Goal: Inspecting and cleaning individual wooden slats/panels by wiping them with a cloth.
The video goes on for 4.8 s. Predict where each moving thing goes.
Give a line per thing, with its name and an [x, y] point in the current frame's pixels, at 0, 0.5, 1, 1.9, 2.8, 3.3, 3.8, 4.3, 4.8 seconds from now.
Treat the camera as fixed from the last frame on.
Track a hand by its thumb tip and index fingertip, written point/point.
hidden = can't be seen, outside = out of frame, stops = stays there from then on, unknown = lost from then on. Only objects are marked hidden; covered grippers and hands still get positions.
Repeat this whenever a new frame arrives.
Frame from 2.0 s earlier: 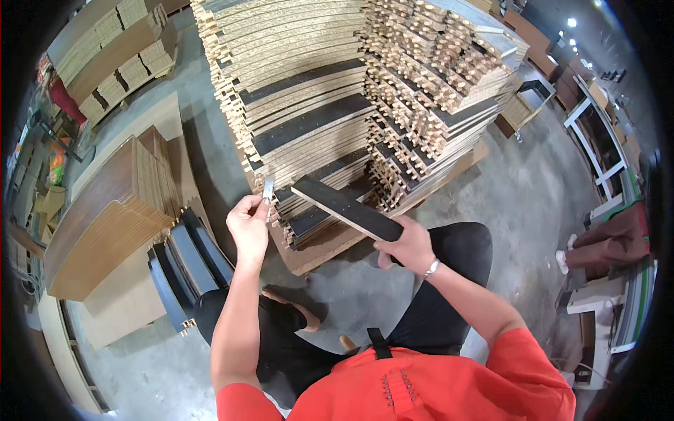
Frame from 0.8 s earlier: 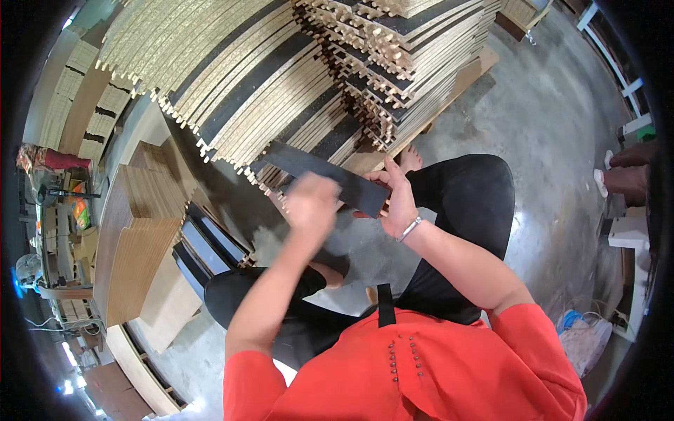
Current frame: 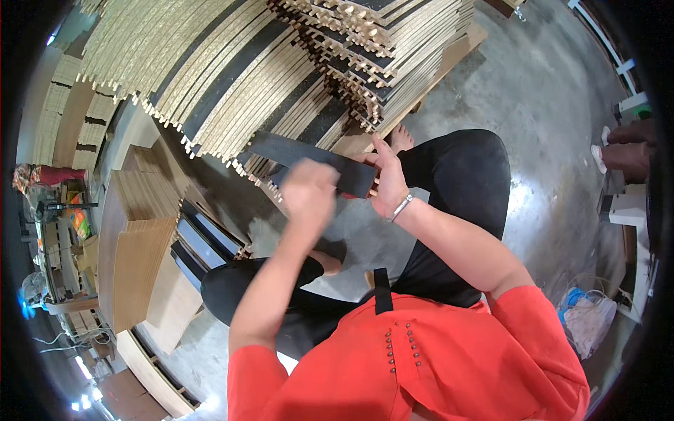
small metal scraper blade: hidden hidden [248, 139] [336, 176] [311, 154] [298, 142] [263, 188] [235, 193] [252, 192]
black wooden slat with dowels: [314, 161] [310, 160] [312, 165] [317, 165] [315, 164] [319, 164] [311, 160] [456, 54] [487, 209]
left hand: [321, 171]/[322, 173] [322, 171]/[319, 171] [256, 150]/[259, 152] [312, 181]/[314, 179] [341, 189]/[339, 192] [302, 158]/[301, 161] [260, 202]/[255, 201] [236, 205]/[236, 205] [248, 204]/[249, 205]
right hand: [379, 134]/[351, 160] [375, 135]/[350, 157] [348, 177]/[349, 164] [355, 171]/[343, 189] [374, 146]/[347, 178] [368, 143]/[344, 180] [340, 198]/[347, 185] [476, 164]/[489, 129] [481, 248]/[491, 243]

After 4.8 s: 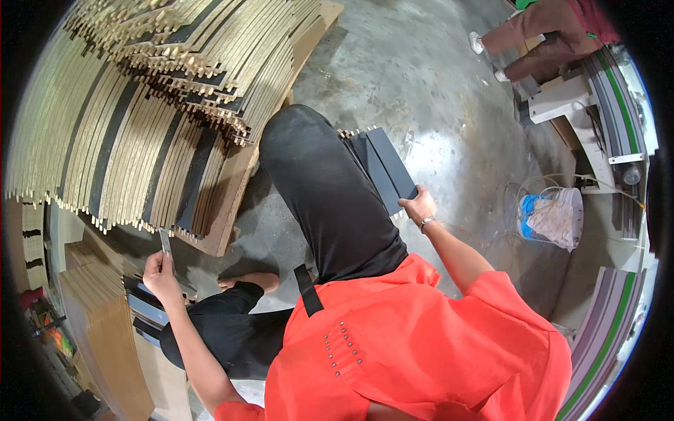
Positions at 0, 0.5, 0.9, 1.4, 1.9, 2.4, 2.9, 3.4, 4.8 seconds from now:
small metal scraper blade: [165, 242] [175, 234] [176, 226] [152, 233] [146, 235] [149, 239] [152, 225] hidden hidden
black wooden slat with dowels: [392, 164] [382, 155] hidden hidden hidden hidden hidden hidden hidden
black wooden slat with dowels: [108, 142] [108, 142] [108, 142] [109, 149] [111, 159] [161, 202] [181, 211] [184, 202] [198, 203]
left hand: [166, 253]/[168, 254] [177, 248]/[173, 247] [179, 239]/[175, 239] [156, 241]/[155, 245] [151, 245]/[150, 249] [154, 252]/[152, 252] [180, 223]/[179, 223] [201, 203]/[199, 203] [163, 202]/[165, 199]
right hand: [401, 202]/[411, 194] [391, 159]/[401, 145] [221, 84]/[206, 71] [156, 101]/[133, 82] [160, 107]/[140, 85] [233, 187]/[228, 159] [235, 218]/[233, 184] [239, 216]/[235, 184] [230, 184]/[231, 210]

